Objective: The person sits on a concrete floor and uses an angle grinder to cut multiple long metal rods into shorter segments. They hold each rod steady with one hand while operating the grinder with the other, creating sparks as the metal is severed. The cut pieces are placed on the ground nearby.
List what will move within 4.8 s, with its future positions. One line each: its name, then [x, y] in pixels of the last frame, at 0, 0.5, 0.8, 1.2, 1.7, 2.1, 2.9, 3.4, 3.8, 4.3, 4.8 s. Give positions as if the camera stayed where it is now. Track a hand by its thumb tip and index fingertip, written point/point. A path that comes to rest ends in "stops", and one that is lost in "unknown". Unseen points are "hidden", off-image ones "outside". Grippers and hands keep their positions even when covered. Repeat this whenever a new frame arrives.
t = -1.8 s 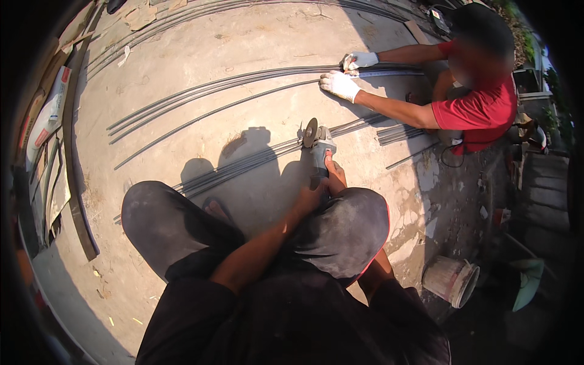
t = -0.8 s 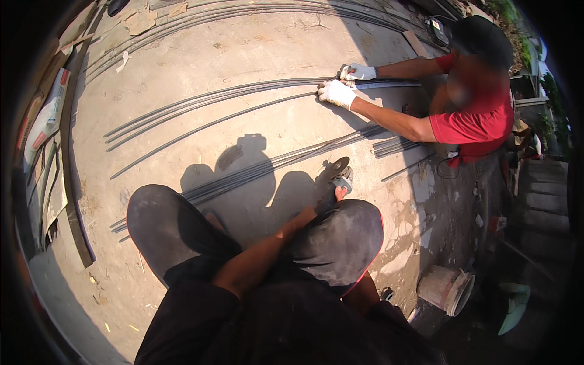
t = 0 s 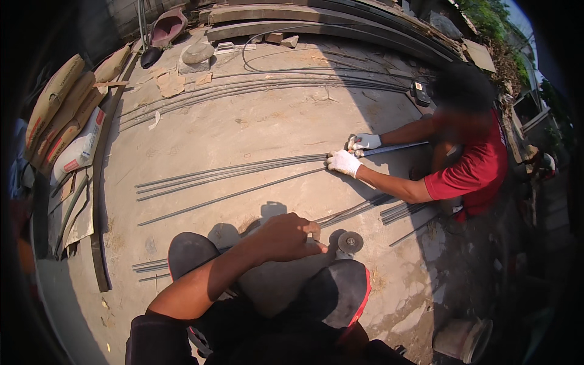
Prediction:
angle grinder: [347, 250] [341, 211] [317, 174] [326, 202] [323, 219] [320, 216] [329, 222] [337, 211] [331, 232] [337, 237] [334, 236]
left hand: [323, 250]/[312, 240] [297, 299]/[294, 294] [294, 297]/[295, 290] [296, 294]/[296, 282] [300, 291]/[299, 275] [298, 293]/[297, 276] [305, 296]/[307, 279] [350, 240]/[344, 249] [344, 272]/[338, 265] [348, 275]/[338, 272] [346, 275]/[342, 273]
right hand: [335, 260]/[331, 257] [343, 233]/[352, 215] [322, 200]/[334, 182] [335, 221]/[340, 208] [333, 237]/[333, 227] [331, 235]/[331, 224] [337, 241]/[344, 230] [327, 219]/[335, 216] [343, 226]/[328, 231] [346, 234]/[334, 240] [343, 235]/[330, 240]

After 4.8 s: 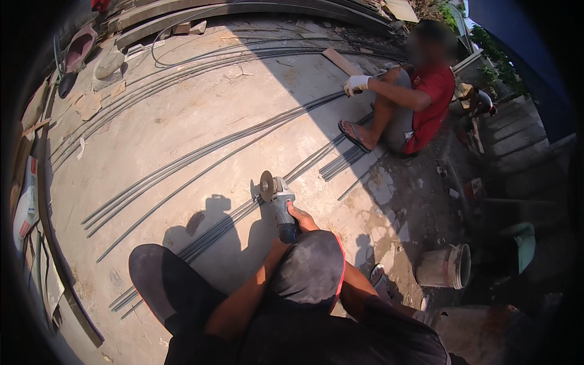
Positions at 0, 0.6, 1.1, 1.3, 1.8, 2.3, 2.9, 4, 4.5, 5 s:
angle grinder: [282, 206] [279, 209] [278, 210] [281, 209] [298, 209] [289, 210] [286, 208] [288, 212] [286, 210] [285, 206]
thin ribbed metal rod: hidden hidden hidden hidden hidden hidden [195, 251] [203, 260] stops
left hand: [306, 241]/[302, 240] [304, 245]/[301, 246] [302, 244]/[300, 245] [306, 244]/[305, 246] [298, 245]/[289, 242] [232, 224]/[231, 220] [231, 220]/[228, 213] [251, 221]/[244, 229] stops
right hand: [291, 203]/[280, 211] [285, 204]/[276, 216] [283, 204]/[275, 215] [287, 203]/[279, 217] [296, 220]/[299, 215] [289, 223]/[293, 216] [286, 222]/[290, 217] [290, 225]/[295, 217] [288, 222]/[295, 211] [284, 218]/[291, 214]

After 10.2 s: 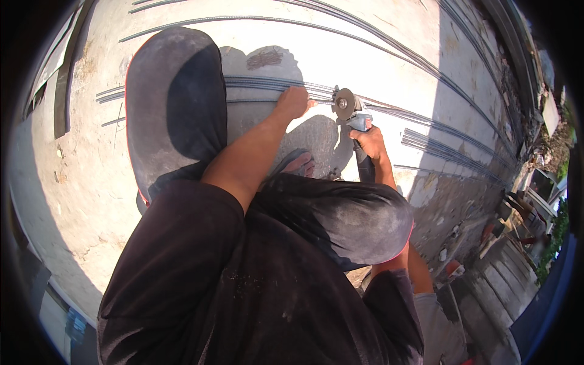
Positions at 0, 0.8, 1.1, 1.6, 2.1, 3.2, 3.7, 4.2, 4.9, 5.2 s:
angle grinder: [359, 122] [359, 125] [359, 118] [359, 126] [360, 119] [392, 167] [393, 166] [384, 163] [377, 155] [379, 138]
thin ribbed metal rod: [231, 101] [231, 101] [231, 102] [232, 101] [232, 102] [253, 40] outside hidden hidden hidden
thin ribbed metal rod: hidden hidden hidden hidden hidden hidden hidden hidden [313, 90] [324, 83]
left hand: [316, 105]/[303, 103] [316, 105]/[302, 103] [317, 105]/[303, 103] [317, 105]/[304, 102] [317, 104]/[305, 101] [366, 46]/[349, 43] [451, 1]/outside [303, 44]/[293, 36] [300, 87]/[299, 81] [321, 86]/[304, 85]
right hand: [351, 135]/[355, 136] [352, 137]/[356, 137] [353, 131]/[357, 131] [352, 138]/[356, 139] [353, 132]/[359, 134] [383, 169]/[379, 171] [379, 170]/[376, 170] [374, 172]/[370, 173] [369, 160]/[368, 156] [370, 147]/[371, 147]

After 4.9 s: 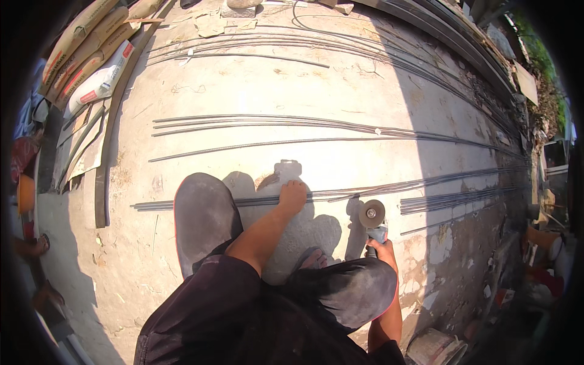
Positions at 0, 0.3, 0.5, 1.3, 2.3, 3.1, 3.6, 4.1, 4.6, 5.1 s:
angle grinder: [376, 232] [373, 216] [368, 210] [358, 208] [354, 201] [353, 197] [354, 201] [352, 197] [353, 202] [352, 197]
left hand: [300, 194]/[299, 189] [316, 189]/[303, 191] [316, 191]/[303, 192] [316, 196]/[304, 199] [313, 194]/[303, 196] stops
right hand: [370, 239]/[370, 235] [367, 227]/[369, 227] [362, 221]/[365, 221] [353, 222]/[358, 219] [351, 214]/[353, 212] [349, 208]/[351, 207] [350, 213]/[353, 212] [349, 207]/[350, 207] [350, 213]/[352, 212] [349, 208]/[351, 207]

